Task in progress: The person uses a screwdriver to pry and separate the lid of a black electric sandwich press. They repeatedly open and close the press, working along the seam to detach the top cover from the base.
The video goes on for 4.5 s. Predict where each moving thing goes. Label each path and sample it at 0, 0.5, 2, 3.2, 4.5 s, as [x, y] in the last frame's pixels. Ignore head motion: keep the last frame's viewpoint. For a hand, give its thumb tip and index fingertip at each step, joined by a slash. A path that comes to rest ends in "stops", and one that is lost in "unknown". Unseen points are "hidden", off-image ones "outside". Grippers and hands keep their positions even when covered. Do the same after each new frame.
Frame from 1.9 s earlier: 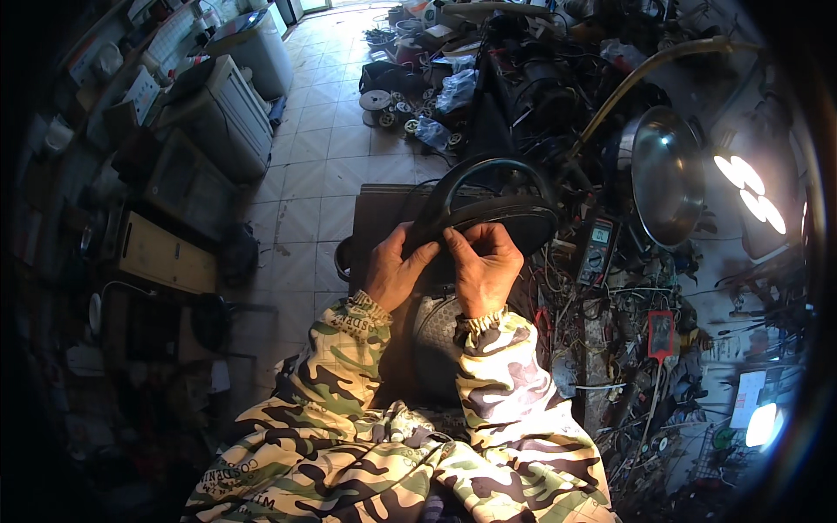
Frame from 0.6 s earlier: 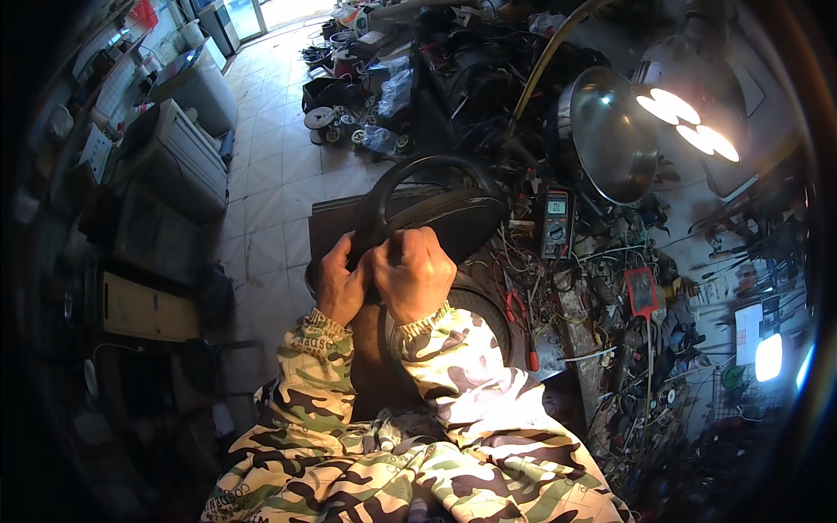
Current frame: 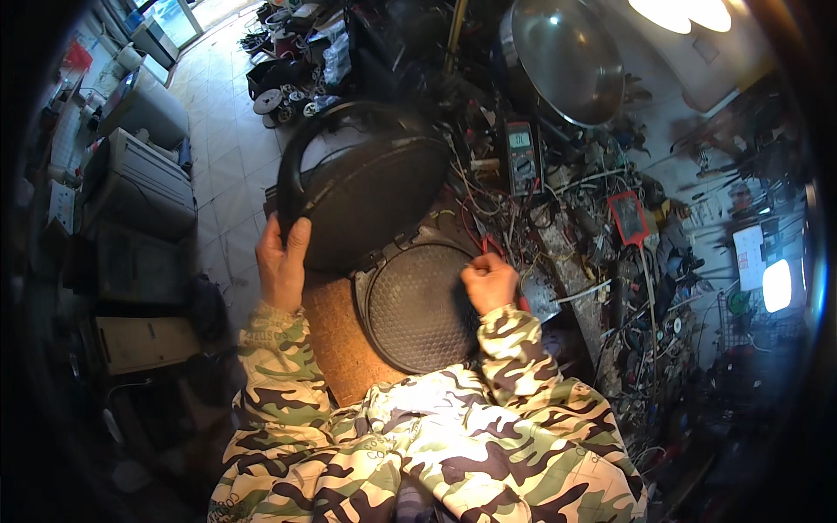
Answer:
black electric sandwich press: [390, 235] [384, 244] [387, 252] [388, 243] [393, 240]
left hand: [302, 220]/[304, 212] [267, 214]/[267, 194] [311, 233]/[307, 216] [314, 226]/[311, 212] [290, 231]/[275, 214]
right hand: [467, 268]/[471, 266] [505, 292]/[506, 293] [372, 226]/[372, 228] [370, 242]/[368, 238] [483, 339]/[482, 338]

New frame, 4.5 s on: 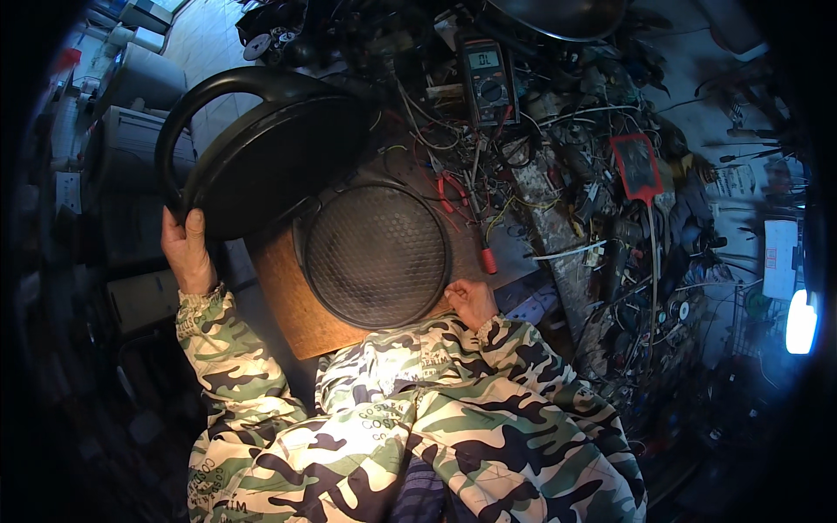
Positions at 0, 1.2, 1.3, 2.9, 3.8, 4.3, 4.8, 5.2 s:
black electric sandwich press: [314, 194] [316, 195] [315, 195] [320, 215] [328, 210] [315, 226] [300, 228] [301, 230]
red-handled screwdriver: [485, 251] [484, 236] [485, 237] [451, 310] [447, 313] [412, 316] [410, 308] [353, 259]
left hand: [196, 208]/[191, 190] [188, 203]/[182, 185] [186, 204]/[181, 184] [213, 223]/[208, 187] [206, 222]/[216, 190] [200, 222]/[211, 191] [210, 222]/[221, 193] [213, 218]/[221, 188]
right hand: [447, 293]/[448, 290] [477, 250]/[489, 238] [480, 250]/[493, 237] [459, 283]/[455, 289] [460, 287]/[455, 283] [421, 321]/[418, 311] [413, 314]/[422, 308] [336, 267]/[340, 264]

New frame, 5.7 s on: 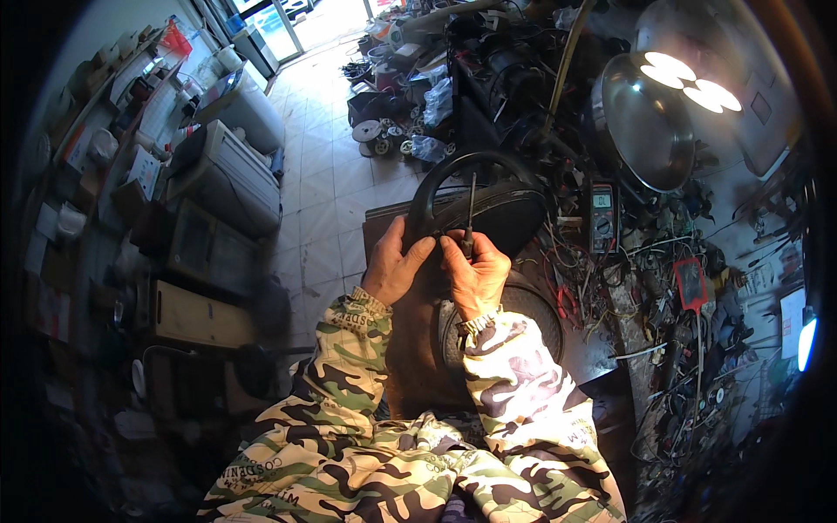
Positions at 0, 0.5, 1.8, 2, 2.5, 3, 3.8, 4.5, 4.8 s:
red-handled screwdriver: [468, 238] [446, 236] [462, 244] [463, 245] [464, 244] [482, 283] [473, 301] stops
left hand: [431, 240]/[426, 222] [439, 245]/[425, 222] [449, 244]/[437, 228] [448, 245]/[438, 229] [448, 248]/[437, 230] [442, 245]/[431, 235] [438, 249]/[427, 236] stops
right hand: [444, 239]/[447, 238] [449, 247]/[452, 234] [452, 250]/[459, 240] [453, 250]/[458, 241] [456, 255]/[459, 241] [475, 292]/[482, 283] [471, 316]/[480, 302] [470, 320]/[486, 303] [476, 319]/[491, 302]

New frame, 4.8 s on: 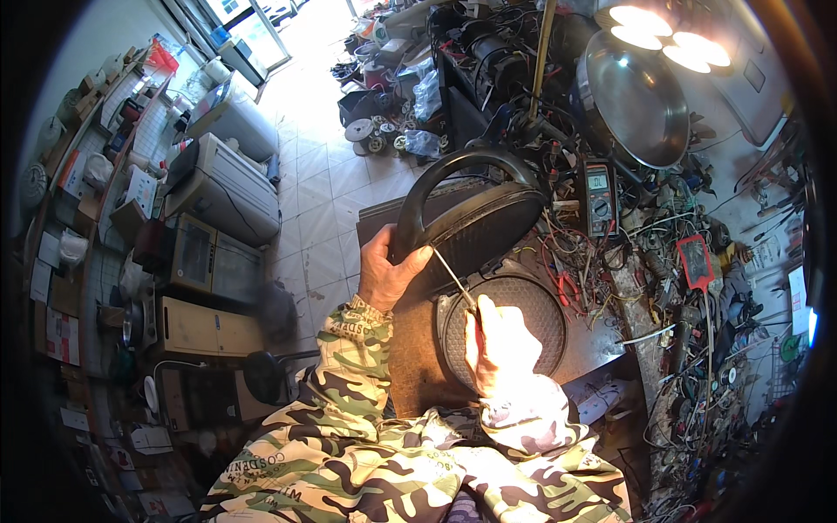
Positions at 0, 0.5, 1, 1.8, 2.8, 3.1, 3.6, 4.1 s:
left hand: [428, 251]/[416, 237] [426, 252]/[414, 237] [428, 253]/[415, 237] [428, 252]/[418, 239] [434, 256]/[423, 241] [447, 263]/[423, 233] stops

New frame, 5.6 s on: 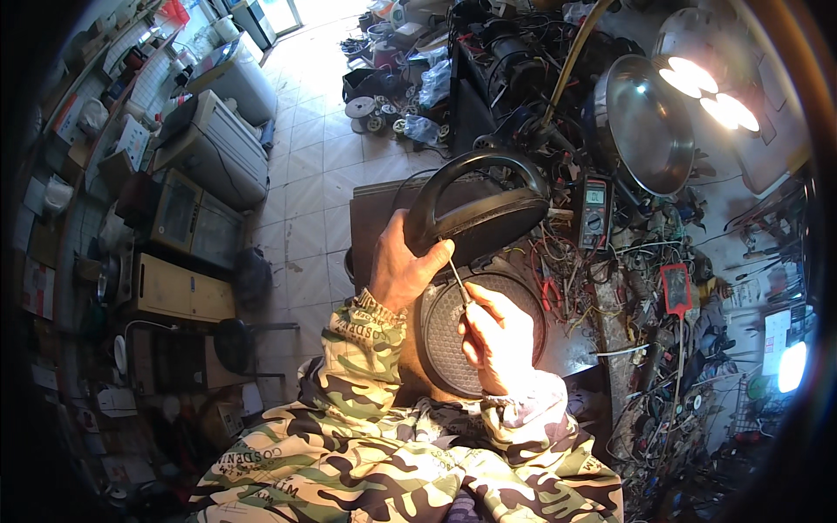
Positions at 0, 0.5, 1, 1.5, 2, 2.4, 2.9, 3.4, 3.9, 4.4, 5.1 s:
right hand: [469, 313]/[463, 292] [466, 314]/[474, 287] [463, 317]/[477, 285] [466, 307]/[460, 290] [458, 321]/[455, 293] [460, 307]/[454, 292] [458, 318]/[462, 298] [471, 312]/[467, 298] [473, 312]/[473, 290] [469, 322]/[484, 307] [471, 325]/[492, 314]

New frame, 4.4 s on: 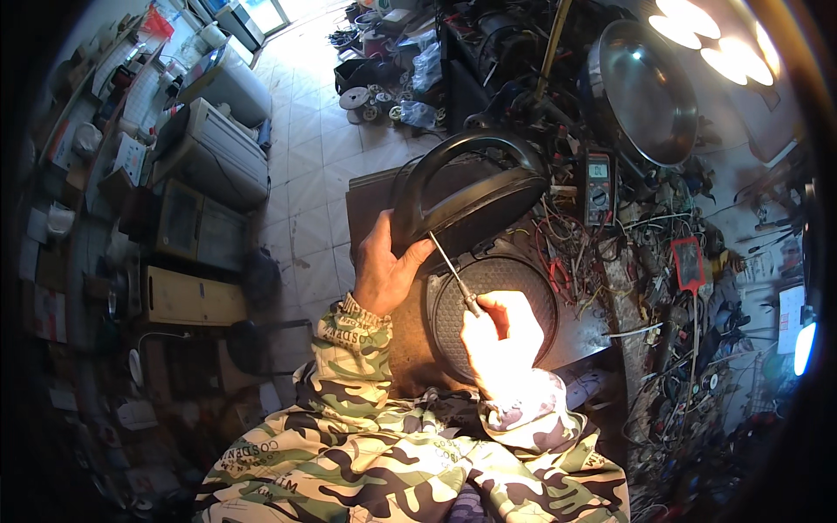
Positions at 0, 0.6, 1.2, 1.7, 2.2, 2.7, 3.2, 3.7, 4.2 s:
black electric sandwich press: [481, 242] [482, 242] [483, 241] [482, 240] [477, 242] [486, 255] [504, 304] [498, 312] [482, 291]
red-handled screwdriver: [469, 299] [474, 300] [472, 299] [468, 297] [489, 304] [542, 331] [575, 376] [536, 400] [519, 379]
left hand: [433, 240]/[416, 219] [433, 238]/[415, 216] [431, 238]/[411, 213] [429, 236]/[411, 211] [425, 235]/[407, 213] [443, 258]/[425, 228] [487, 372]/[503, 341] [483, 381]/[505, 366] [457, 362]/[488, 344]
right hand: [469, 315]/[484, 299] [472, 318]/[492, 307] [471, 317]/[485, 313] [474, 320]/[476, 318] [503, 319]/[497, 318] [517, 333]/[509, 340] [573, 365]/[554, 344] [544, 376]/[539, 373] [519, 358]/[518, 354]

